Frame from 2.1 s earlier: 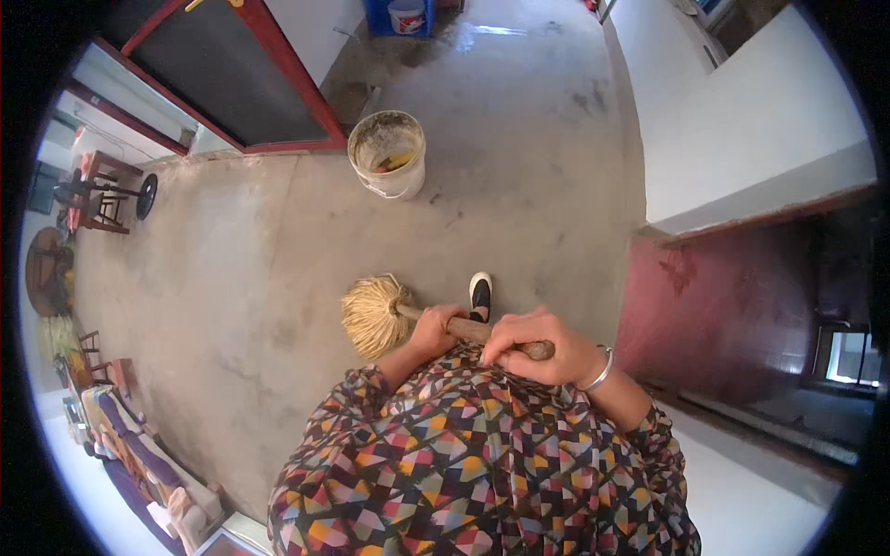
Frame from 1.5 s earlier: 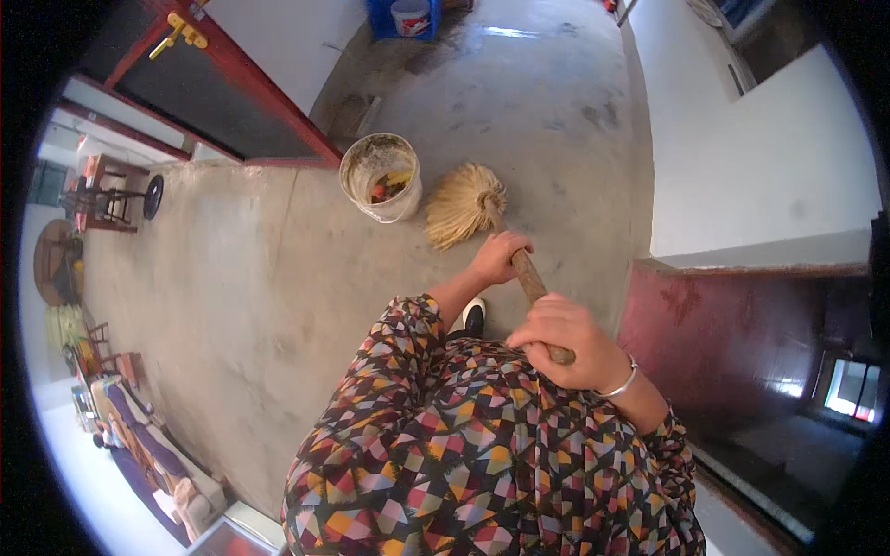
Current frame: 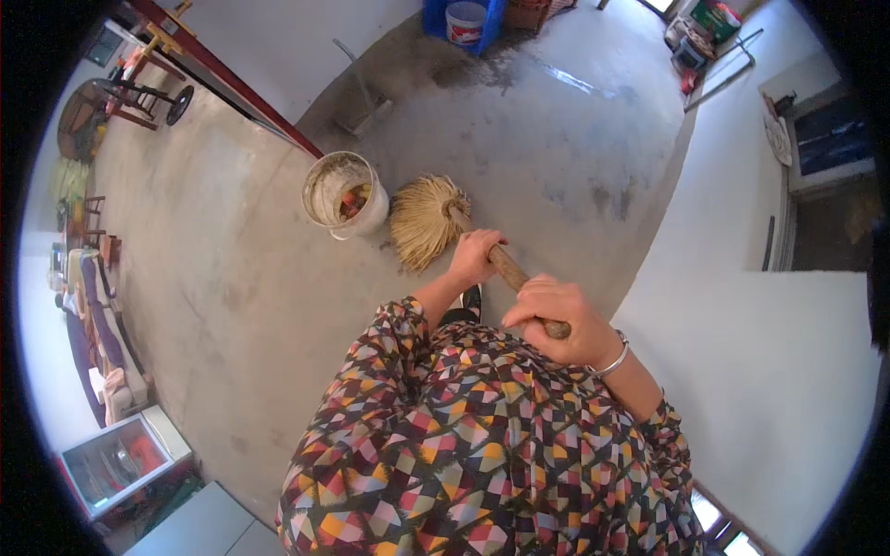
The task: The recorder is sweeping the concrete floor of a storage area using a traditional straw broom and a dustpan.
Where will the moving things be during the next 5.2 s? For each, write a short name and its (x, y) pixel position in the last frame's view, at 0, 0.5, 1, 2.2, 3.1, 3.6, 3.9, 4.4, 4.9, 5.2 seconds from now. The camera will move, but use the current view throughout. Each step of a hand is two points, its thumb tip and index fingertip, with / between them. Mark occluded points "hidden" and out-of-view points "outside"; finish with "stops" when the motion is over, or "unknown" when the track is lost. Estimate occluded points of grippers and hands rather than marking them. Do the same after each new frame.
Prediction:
straw broom with wooden handle: (451, 215) (443, 129) (522, 165) (577, 56) (628, 15) (619, 6) (595, 1) (539, 7) (547, 14) outside
left hand: (500, 257)/(503, 242) (506, 190)/(513, 177) (559, 208)/(557, 198) (598, 116)/(596, 108) (667, 75)/(660, 66) (643, 58)/(640, 51) (621, 46)/(619, 40) (582, 32)/(574, 28) (565, 24)/(554, 21) outside
right hand: (525, 327)/(514, 330) (595, 220)/(589, 212) (647, 178)/(639, 176) (652, 74)/(644, 68) (740, 30)/(735, 25) (688, 34)/(683, 29) (658, 10)/(652, 6) outside outside outside

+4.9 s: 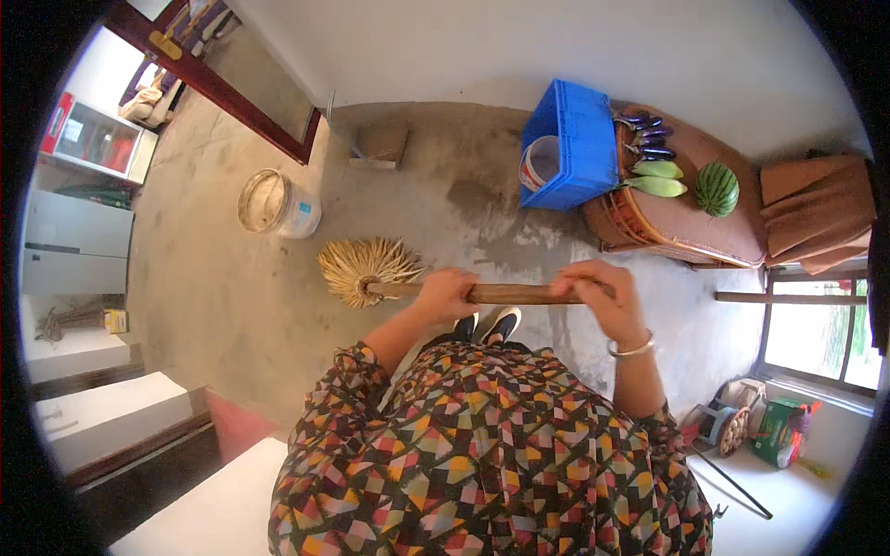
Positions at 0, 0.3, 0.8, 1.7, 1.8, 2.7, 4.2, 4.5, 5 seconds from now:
straw broom with wooden handle: (373, 286) (445, 225) (496, 150) (457, 114) (454, 116) (480, 126) (315, 299) (271, 341) (211, 352)
long-handled metal dustpan: (378, 149) (378, 149) (378, 149) (387, 141) (386, 144) (363, 193) (347, 373) (351, 373) (356, 374)
left hand: (478, 306)/(475, 287) (566, 288)/(570, 265) (480, 213)/(474, 198) (350, 114)/(338, 111) (355, 119)/(344, 117) (301, 216)/(300, 224) (318, 424)/(325, 429) (320, 419)/(327, 424) (345, 417)/(350, 423)
right hand: (577, 286)/(562, 276) (729, 315)/(721, 302) (605, 187)/(599, 180) (625, 59)/(621, 42) (629, 52)/(625, 38) (634, 89)/(632, 77) (405, 285)/(408, 275) (346, 314)/(350, 306) (336, 346)/(341, 339)

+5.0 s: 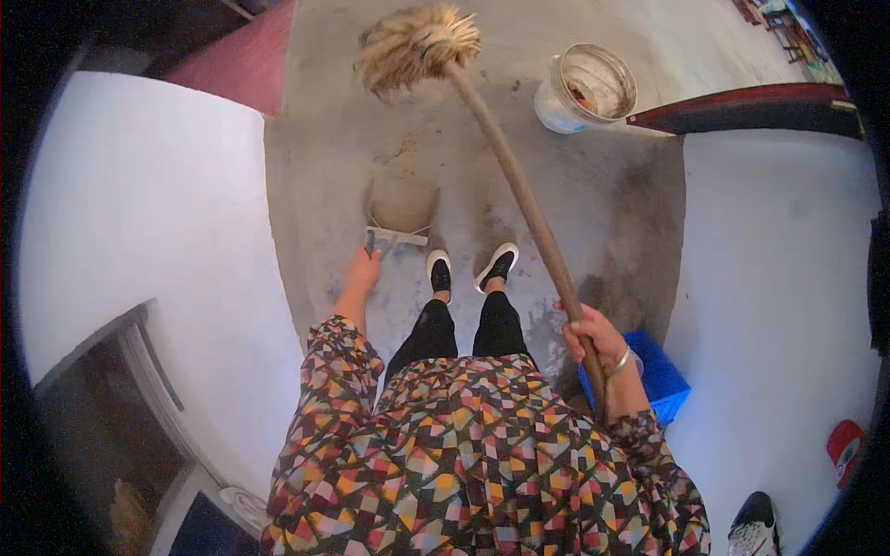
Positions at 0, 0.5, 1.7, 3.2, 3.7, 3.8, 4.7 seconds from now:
straw broom with wooden handle: (451, 64) (470, 111) (411, 158) (440, 226) (516, 55) (526, 59) (458, 226)
long-handled metal dustpan: (400, 211) (403, 209) (381, 243) (391, 249) (398, 236) (400, 234) (386, 253)
left hand: (380, 252)/(369, 255) (414, 246)/(402, 247) (393, 287)/(382, 290) (401, 279)/(391, 277) (401, 281)/(389, 280) (402, 281)/(390, 281) (383, 269)/(374, 266)
right hand: (570, 323)/(560, 307) (537, 288)/(541, 256) (539, 324)/(535, 285) (566, 409)/(560, 375) (592, 219)/(597, 185) (588, 207)/(591, 175) (565, 423)/(563, 385)

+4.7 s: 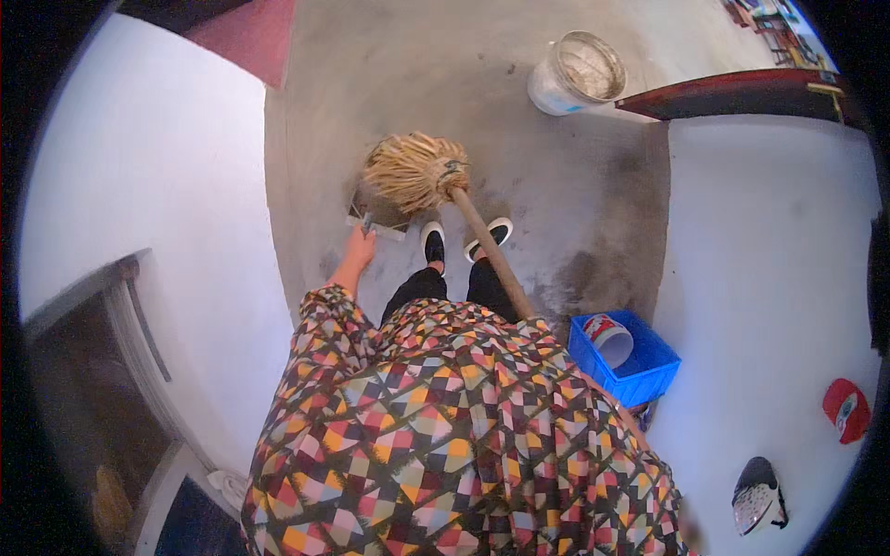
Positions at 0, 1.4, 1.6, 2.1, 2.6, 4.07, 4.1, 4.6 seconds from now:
straw broom with wooden handle: (452, 186) (610, 288) (605, 284) (604, 287) (608, 290) (649, 330) (653, 321) (636, 323)
long-handled metal dustpan: (378, 214) (675, 136) (703, 127) (674, 77) (699, 143) (668, 242) (668, 229) (640, 231)
left hand: (375, 229)/(365, 228) (756, 46)/(733, 21) (776, 137)/(767, 115) (707, 217)/(704, 201) (761, 165)/(757, 145) (655, 260)/(651, 253) (653, 258)/(650, 251) (494, 209)/(478, 204)
right hand: (556, 393)/(554, 355) (567, 406)/(574, 395) (553, 396)/(564, 385) (550, 385)/(559, 373) (557, 398)/(561, 386) (641, 443)/(641, 435) (650, 440)/(650, 433) (682, 382)/(685, 376)

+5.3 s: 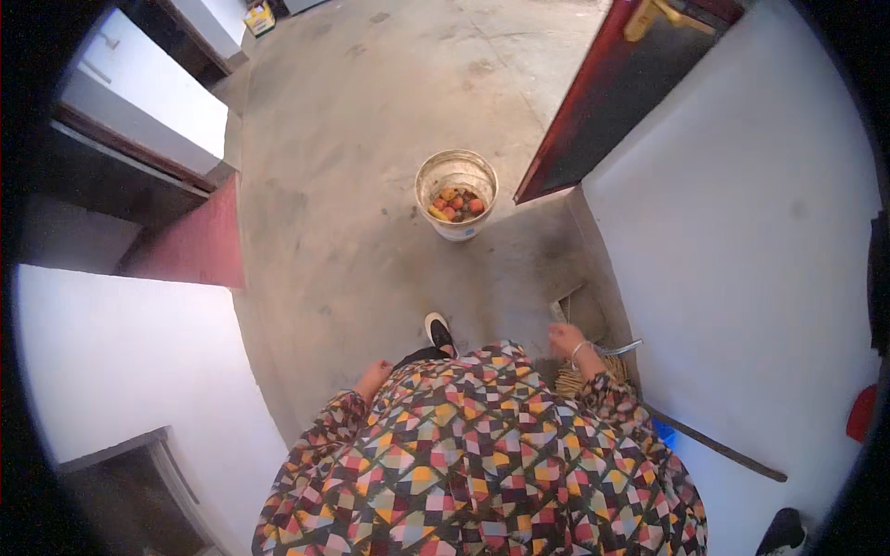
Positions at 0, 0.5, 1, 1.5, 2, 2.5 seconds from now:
left hand: (392, 369)/(391, 368) (418, 325)/(416, 328) (444, 306)/(431, 299) (452, 353)/(444, 338) (458, 344)/(448, 336) (462, 339)/(453, 330)
right hand: (545, 337)/(546, 328) (519, 254)/(518, 252) (520, 205)/(521, 208) (517, 190)/(523, 204) (517, 186)/(521, 209) (500, 183)/(509, 187)

